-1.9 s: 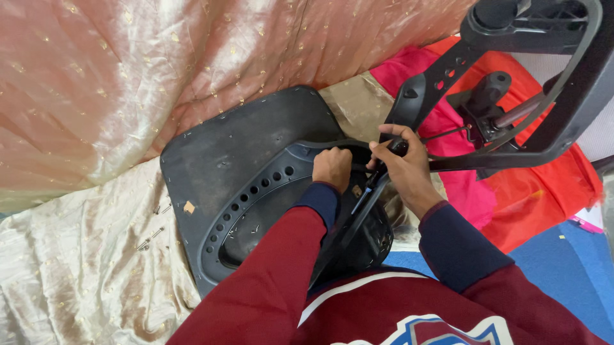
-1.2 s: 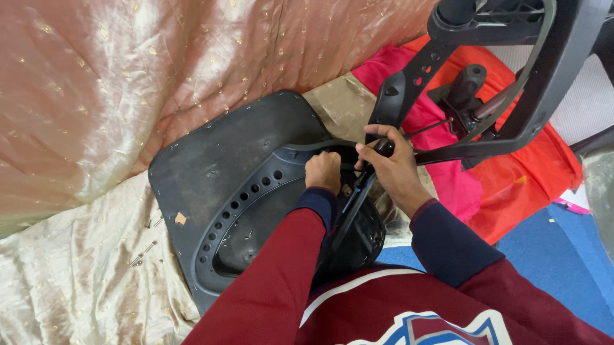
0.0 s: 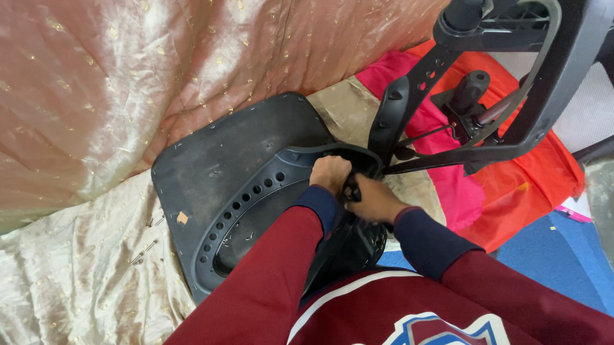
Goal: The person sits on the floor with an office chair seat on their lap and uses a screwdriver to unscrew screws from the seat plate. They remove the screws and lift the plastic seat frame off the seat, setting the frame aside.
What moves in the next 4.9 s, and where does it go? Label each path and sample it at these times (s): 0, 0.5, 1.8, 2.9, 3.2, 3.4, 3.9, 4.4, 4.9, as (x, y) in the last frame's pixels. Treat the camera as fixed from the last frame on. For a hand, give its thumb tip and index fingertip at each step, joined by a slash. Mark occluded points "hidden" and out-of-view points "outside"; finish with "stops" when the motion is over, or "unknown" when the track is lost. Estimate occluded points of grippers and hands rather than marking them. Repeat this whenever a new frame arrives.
black-handled screwdriver: (353, 190) (353, 202) (379, 201) (396, 176) (373, 173) (367, 181) (369, 222) (369, 232) (370, 232)
perforated plastic chair frame: (274, 173) (275, 177) (274, 179) (293, 172) (279, 190) (269, 190) (265, 191) stops
left hand: (341, 172)/(341, 174) (333, 184)/(334, 179) (271, 230)/(273, 220) (329, 256)/(335, 229) (279, 284)/(293, 259) (289, 282)/(283, 251) (347, 255)/(326, 237) stops
right hand: (346, 203)/(351, 184) (346, 211)/(349, 194) (364, 197)/(368, 187) (378, 178)/(387, 162) (360, 167)/(370, 154) (352, 178)/(363, 166) (362, 219)/(375, 205) (364, 229)/(378, 217) (365, 228)/(382, 220)

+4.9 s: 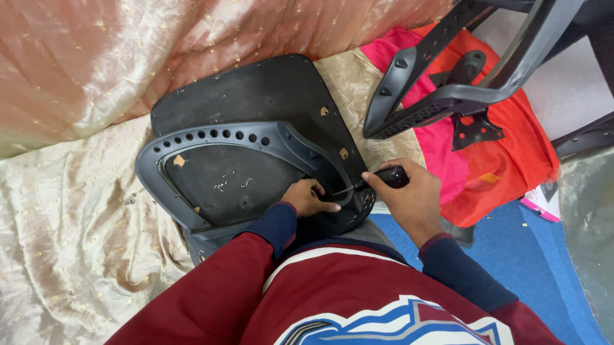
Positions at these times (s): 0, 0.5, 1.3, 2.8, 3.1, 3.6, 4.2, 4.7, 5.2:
black-handled screwdriver: (370, 182) (372, 183) (359, 186) (356, 177) stops
left hand: (337, 211)/(321, 196) (337, 209)/(321, 195) (337, 211)/(321, 198) (336, 200)/(320, 195) (327, 192)/(336, 188) (324, 191)/(333, 189) (324, 191)/(333, 189) (325, 194)/(333, 190) (326, 197)/(331, 193)
right hand: (366, 177)/(383, 173) (368, 175)/(386, 169) (365, 192)/(362, 177) (363, 170)/(361, 155) (370, 171)/(368, 152) (376, 168)/(373, 147) (372, 170)/(371, 154) (375, 167)/(372, 155) (375, 164)/(373, 154)

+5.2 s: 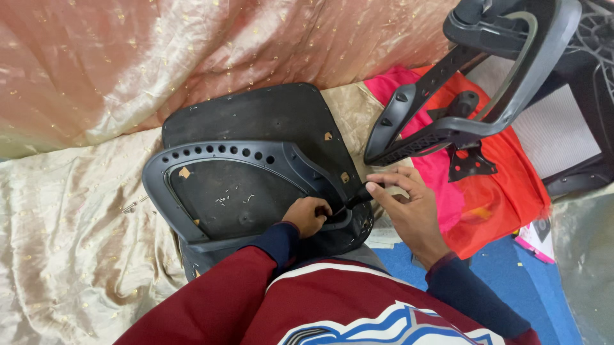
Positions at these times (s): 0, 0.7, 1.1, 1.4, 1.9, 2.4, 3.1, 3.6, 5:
black-handled screwdriver: (359, 197) (358, 199) (356, 199) (355, 205) (358, 199) (357, 202) (372, 212) (365, 217) (364, 212)
right hand: (373, 187)/(371, 178) (375, 193)/(371, 177) (374, 194)/(368, 177) (370, 195)/(368, 180) (379, 195)/(375, 177) (379, 193)/(371, 180) (379, 208)/(376, 203) (374, 223)/(367, 212) (376, 205)/(382, 199)

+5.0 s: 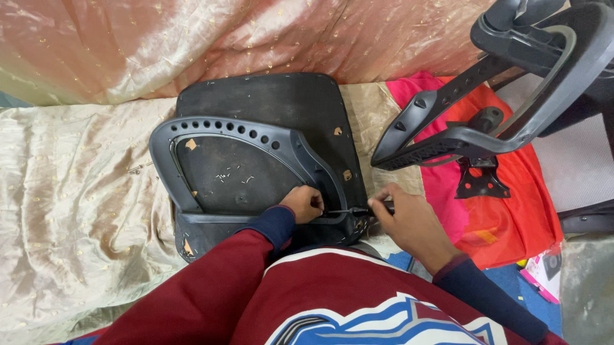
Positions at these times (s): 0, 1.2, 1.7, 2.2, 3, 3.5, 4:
black-handled screwdriver: (362, 210) (357, 209) (367, 204) (364, 204) (380, 196) (391, 195) (390, 199)
left hand: (320, 212)/(320, 209) (321, 211)/(321, 209) (321, 210)/(322, 207) (324, 216)/(327, 205) (328, 217)/(329, 212) (330, 212)/(334, 210) (330, 217)/(334, 212)
right hand: (374, 204)/(383, 200) (363, 203)/(369, 190) (362, 205)/(372, 179) (371, 210)/(374, 186) (376, 202)/(385, 180) (388, 199)/(399, 180) (382, 202)/(394, 185)

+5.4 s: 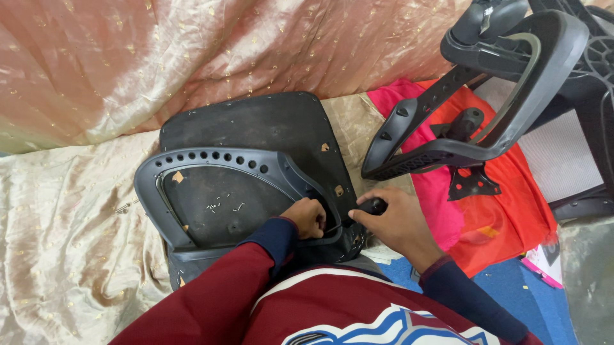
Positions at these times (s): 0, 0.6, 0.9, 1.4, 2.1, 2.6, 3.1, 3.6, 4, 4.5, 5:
right hand: (353, 215)/(362, 202) (359, 215)/(367, 205) (362, 215)/(371, 207) (359, 214)/(368, 218) (363, 214)/(366, 215) (362, 231)/(356, 217) (349, 214)/(362, 201) (358, 205)/(375, 204) (360, 216)/(364, 197) (361, 202)/(367, 193) (361, 191)/(365, 182)

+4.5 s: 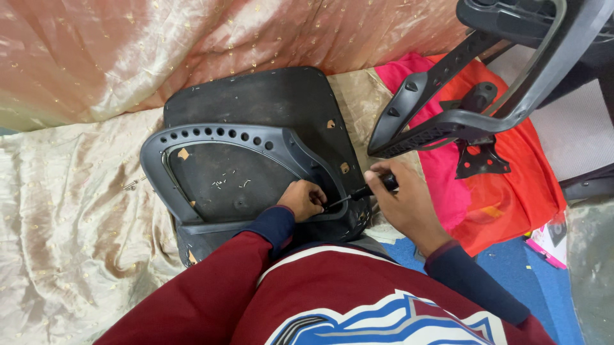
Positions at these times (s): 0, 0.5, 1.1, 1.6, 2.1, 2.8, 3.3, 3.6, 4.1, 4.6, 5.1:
black-handled screwdriver: (365, 191) (361, 191) (360, 193) (360, 187) (357, 202) (382, 173) (392, 173) (397, 167) (380, 185) (382, 176) (377, 183)
left hand: (320, 209)/(323, 201) (318, 208)/(322, 202) (317, 208)/(321, 202) (317, 207)/(320, 201) (317, 206)/(320, 200) (321, 210)/(323, 205) (323, 206)/(325, 205) (325, 211)/(325, 207) (316, 230)/(309, 205) (321, 203)/(325, 202) (319, 205)/(324, 203)
right hand: (370, 178)/(376, 169) (370, 168)/(373, 158) (372, 181)/(378, 172) (359, 180)/(365, 165) (359, 201)/(365, 185) (384, 162)/(389, 161) (394, 166)/(400, 162) (405, 148)/(407, 155) (385, 178)/(388, 175) (384, 169)/(389, 164) (377, 177)/(385, 169)

